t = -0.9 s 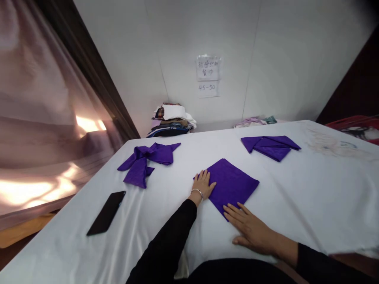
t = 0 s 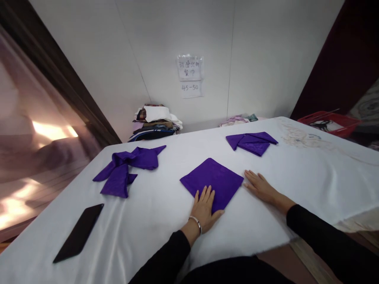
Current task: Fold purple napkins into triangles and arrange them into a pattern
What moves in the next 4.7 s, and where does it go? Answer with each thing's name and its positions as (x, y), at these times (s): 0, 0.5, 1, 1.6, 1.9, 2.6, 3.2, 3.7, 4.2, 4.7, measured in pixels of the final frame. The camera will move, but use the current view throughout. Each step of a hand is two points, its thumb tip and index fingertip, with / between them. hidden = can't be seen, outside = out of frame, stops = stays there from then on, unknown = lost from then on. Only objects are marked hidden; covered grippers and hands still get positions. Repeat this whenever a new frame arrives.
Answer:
purple cloth napkin: (212, 182) (209, 182) (209, 180) (207, 183) (207, 183) (210, 181) (201, 184) (201, 180) (202, 179) (202, 190)
left hand: (224, 213)/(217, 192) (196, 204)/(203, 200) (207, 203)/(201, 189) (209, 208)/(200, 190) (209, 208)/(200, 190) (202, 199)/(207, 199) (177, 200)/(182, 197) (201, 208)/(202, 204) (215, 194)/(218, 192) (202, 212)/(211, 208)
right hand: (245, 185)/(242, 173) (236, 204)/(230, 195) (205, 197)/(198, 187) (188, 173)/(186, 165) (206, 164)/(205, 160) (224, 166)/(223, 165) (229, 180)/(225, 174) (237, 182)/(233, 180) (238, 183)/(232, 179) (230, 204)/(222, 198)

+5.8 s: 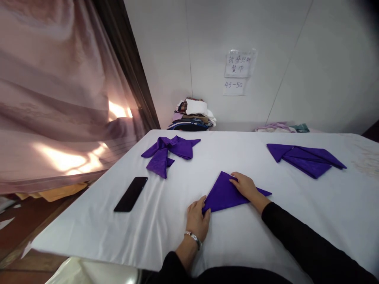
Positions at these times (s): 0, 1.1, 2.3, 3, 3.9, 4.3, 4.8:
purple cloth napkin: (228, 194) (228, 194) (228, 192) (232, 189) (235, 189) (231, 192) (231, 193)
left hand: (207, 210)/(206, 197) (202, 213)/(203, 201) (198, 208)/(199, 209) (233, 197)/(226, 183) (231, 197)/(226, 182) (234, 199)/(225, 183) (202, 213)/(198, 197)
right hand: (231, 179)/(230, 176) (231, 178)/(231, 177) (230, 178)/(230, 177) (232, 176)/(231, 172) (226, 194)/(221, 180) (221, 187)/(219, 175) unknown

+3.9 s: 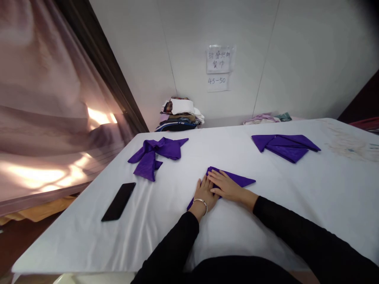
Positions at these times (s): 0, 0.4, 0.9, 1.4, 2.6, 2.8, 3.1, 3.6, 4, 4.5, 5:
purple cloth napkin: (220, 183) (218, 186) (218, 187) (218, 188) (222, 194) (223, 197) (226, 208) (228, 191) stops
left hand: (219, 191)/(214, 178) (221, 193)/(213, 179) (192, 211)/(187, 195) (196, 209)/(205, 203) (216, 232)/(221, 227) (222, 229)/(223, 227) (219, 206)/(222, 202) (214, 200)/(212, 187) (211, 196)/(210, 185) stops

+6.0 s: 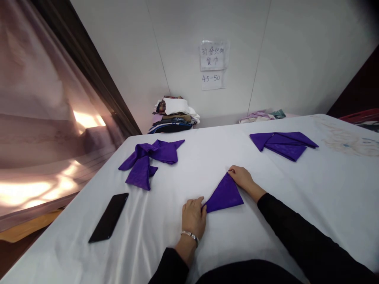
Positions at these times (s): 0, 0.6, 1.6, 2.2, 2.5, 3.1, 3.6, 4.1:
purple cloth napkin: (226, 196) (230, 193) (230, 197) (229, 194) (229, 193) (215, 184) (216, 187) (217, 188)
left hand: (203, 206)/(205, 199) (225, 204)/(223, 191) (234, 210)/(227, 190) (233, 210)/(225, 190) (222, 210)/(224, 190) (204, 190)/(204, 187) (188, 193)/(187, 191) (197, 201)/(197, 197)
right hand: (230, 172)/(229, 173) (230, 172)/(230, 173) (221, 185)/(215, 175) (237, 179)/(226, 171) (238, 181)/(225, 176) (233, 187)/(231, 187) (238, 188)/(240, 190) (239, 189)/(240, 191)

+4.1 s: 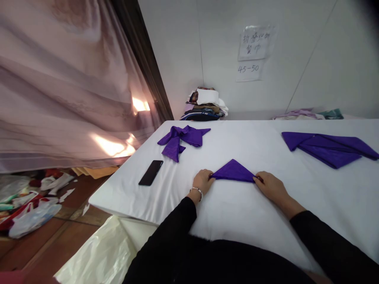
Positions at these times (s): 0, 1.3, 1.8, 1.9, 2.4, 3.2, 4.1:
purple cloth napkin: (233, 172) (234, 171) (234, 171) (234, 171) (234, 171) (234, 170) (227, 165)
left hand: (213, 178)/(214, 175) (211, 175)/(213, 174) (210, 175)/(214, 175) (210, 175)/(214, 175) (208, 176)/(213, 176) (239, 175)/(238, 164) (232, 174)/(236, 165)
right hand: (255, 178)/(256, 180) (255, 178)/(256, 181) (256, 178)/(256, 180) (256, 178)/(256, 180) (256, 179)/(255, 178) (258, 179)/(255, 179) (233, 175)/(234, 157)

